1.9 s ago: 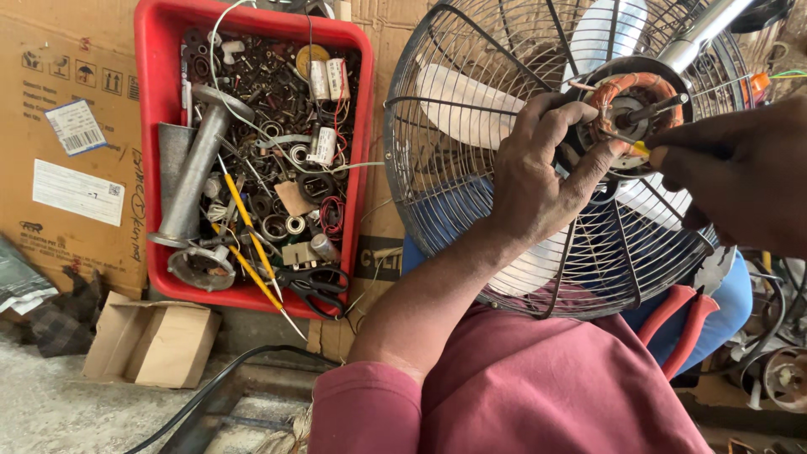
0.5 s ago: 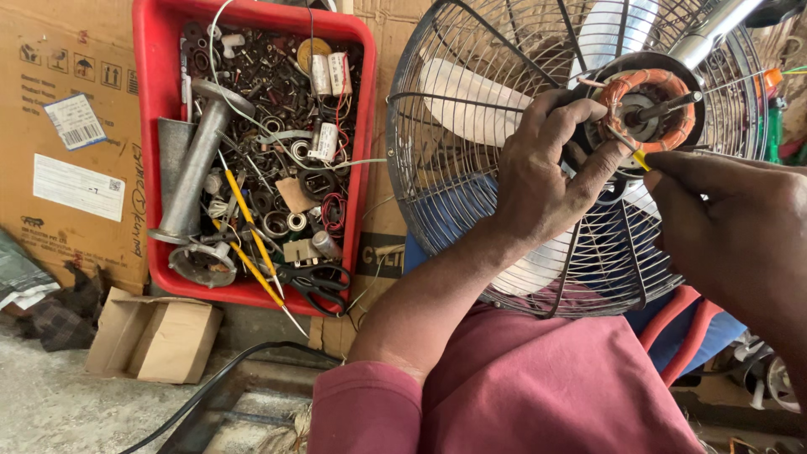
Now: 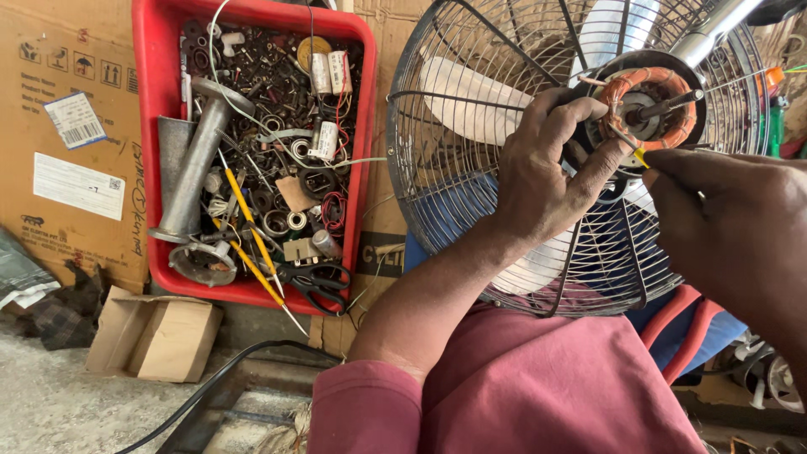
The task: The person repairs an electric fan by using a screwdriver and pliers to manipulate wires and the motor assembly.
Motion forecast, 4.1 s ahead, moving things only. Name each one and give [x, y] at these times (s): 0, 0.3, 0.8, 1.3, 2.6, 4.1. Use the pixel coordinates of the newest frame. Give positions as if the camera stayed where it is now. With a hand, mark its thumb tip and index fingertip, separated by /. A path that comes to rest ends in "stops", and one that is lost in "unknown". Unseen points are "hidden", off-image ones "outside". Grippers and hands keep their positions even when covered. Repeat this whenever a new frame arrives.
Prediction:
yellow-handled screwdriver: [641, 156] [645, 152] [700, 153] [711, 224] [680, 268] [664, 271]
electric fan with wire cage and exposed motor: [615, 127] [615, 128] [614, 131] [620, 136] [632, 140] [639, 135]
left hand: [629, 150]/[597, 111] [628, 150]/[595, 111] [621, 163]/[592, 118] [610, 165]/[576, 132] [583, 147]/[578, 139] [583, 158]/[590, 144]
right hand: [654, 169]/[653, 153] [662, 163]/[659, 147] [726, 174]/[709, 164] [731, 241]/[709, 254] [694, 275]/[683, 288] [677, 276]/[649, 283]

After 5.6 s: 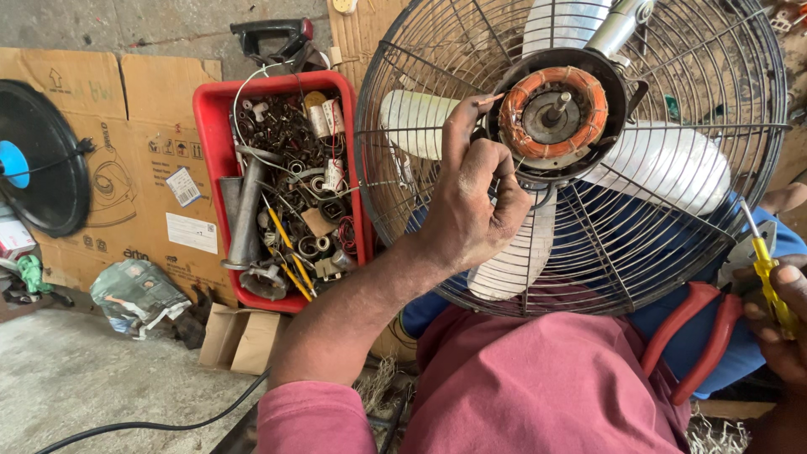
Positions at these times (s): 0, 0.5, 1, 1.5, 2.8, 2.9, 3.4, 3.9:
yellow-handled screwdriver: [765, 264] [766, 266] [762, 267] [761, 269] [768, 267] [768, 266] [773, 265] [801, 253]
left hand: [513, 178]/[503, 167] [510, 186]/[501, 177] [536, 193]/[505, 166] [510, 176]/[505, 166] [494, 152]/[492, 129] [505, 150]/[499, 121] [513, 151]/[505, 125] [503, 152]/[505, 136]
right hand: [787, 276]/[750, 278] [786, 277]/[752, 290] [782, 274]/[755, 291] [780, 272]/[759, 290] [792, 273]/[763, 291] [794, 275]/[771, 290] [800, 274]/[782, 286] [779, 279]/[777, 281]

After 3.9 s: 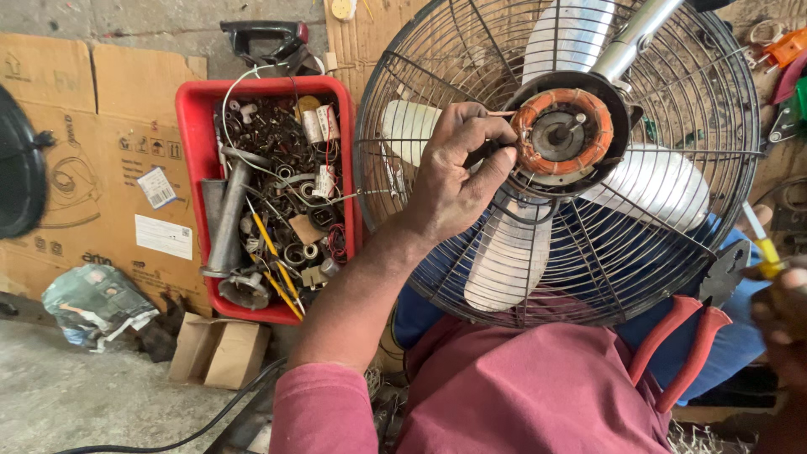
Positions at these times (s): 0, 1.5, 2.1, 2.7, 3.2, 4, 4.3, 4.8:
yellow-handled screwdriver: [768, 257] [529, 137] [557, 138] [557, 156] [542, 155] [569, 150] [571, 149] [545, 186]
electric fan with wire cage and exposed motor: [560, 146] [539, 145] [543, 146] [548, 145] [551, 144] [553, 147] [558, 151] [549, 148]
right hand: [750, 280]/[746, 283] [550, 123]/[575, 138] [566, 136]/[579, 133] [572, 170]/[569, 151] [555, 167]/[559, 168] [589, 153]/[591, 140] [597, 149]/[600, 141] [559, 216]/[550, 177]

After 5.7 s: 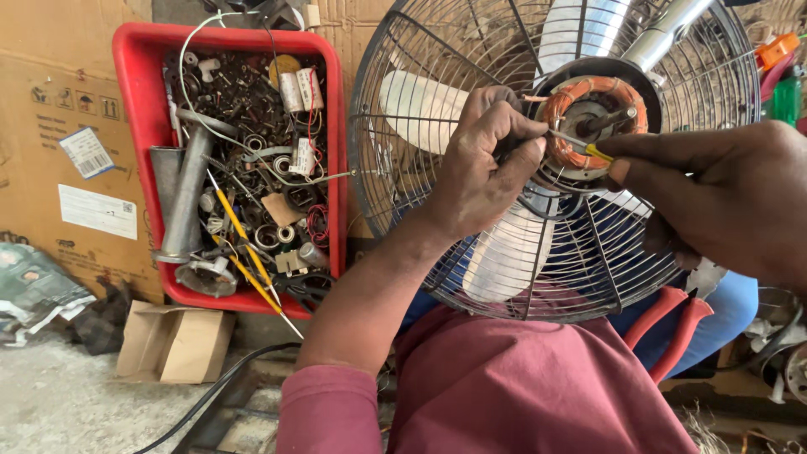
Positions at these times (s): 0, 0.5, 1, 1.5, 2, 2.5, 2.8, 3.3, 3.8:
yellow-handled screwdriver: [598, 154] [598, 149] [587, 150] [606, 142] [587, 145] [600, 142] [586, 137] [573, 118] [581, 108]
right hand: [622, 172]/[609, 151] [625, 167]/[610, 146] [605, 168]/[598, 148] [637, 148]/[620, 136] [601, 159]/[589, 142] [629, 146]/[612, 131] [610, 147]/[599, 134] [597, 108]/[607, 102] [596, 96]/[596, 91]

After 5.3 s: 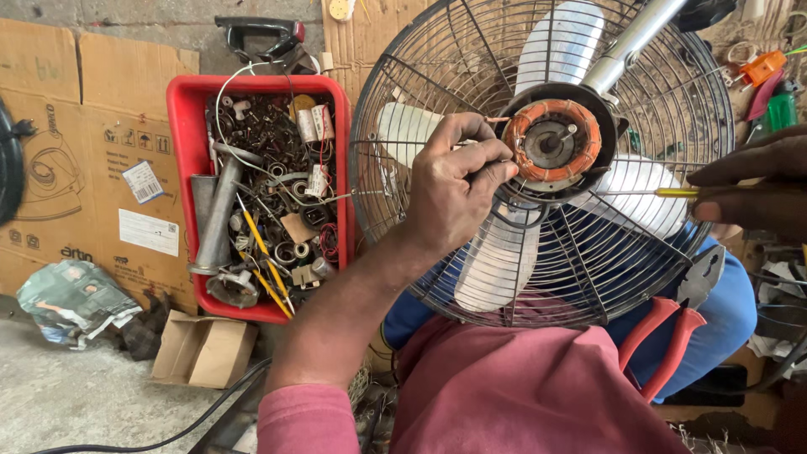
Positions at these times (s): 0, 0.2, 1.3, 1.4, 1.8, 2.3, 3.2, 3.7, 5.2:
yellow-handled screwdriver: [681, 193] [677, 202] [658, 197] [666, 200] [677, 208] [606, 192] [568, 136] [563, 134] [574, 96]
left hand: [514, 164]/[511, 154] [512, 166]/[511, 155] [519, 170]/[515, 159] [518, 168]/[515, 158] [519, 171]/[516, 161] [519, 179]/[513, 168] stops
right hand: [717, 211]/[707, 177] [696, 224]/[681, 191] [671, 217]/[675, 196] [676, 220]/[680, 201] [681, 229]/[683, 215] [598, 207]/[611, 178] [573, 152]/[576, 127] [587, 157]/[576, 132] [567, 115]/[575, 65]

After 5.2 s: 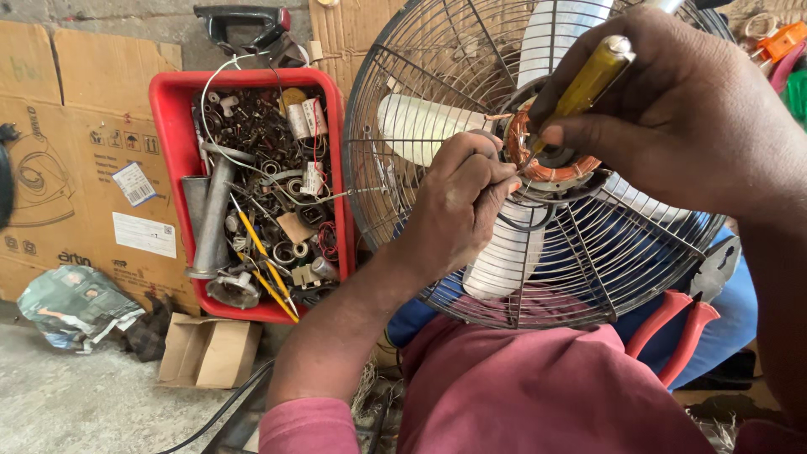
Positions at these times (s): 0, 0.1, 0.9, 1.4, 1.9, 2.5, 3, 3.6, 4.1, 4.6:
yellow-handled screwdriver: [571, 101] [579, 99] [566, 76] [647, 80] [780, 147] outside [789, 225] [766, 234] stops
red-handled pliers: [685, 315] [685, 315] [685, 315] [685, 315] [685, 315] [685, 315] [685, 315] [685, 315] [708, 309] hidden
electric fan with wire cage and exposed motor: [550, 151] [550, 150] [555, 145] [554, 146] [561, 145] [567, 151] stops
left hand: [517, 184]/[508, 176] [519, 185]/[509, 176] [506, 182]/[503, 184] [509, 188]/[506, 186] [527, 222]/[520, 210] [536, 229]/[529, 220] [531, 236]/[533, 226] [534, 233]/[532, 221] [520, 231]/[520, 220] [518, 230]/[517, 213]
right hand: [562, 126]/[571, 72] [565, 125]/[578, 73] [549, 93]/[553, 94] [664, 55]/[642, 57] [798, 123]/[763, 118] outside/[802, 186] [785, 222]/[780, 214] [671, 371]/[681, 385] [705, 382]/[694, 369] outside

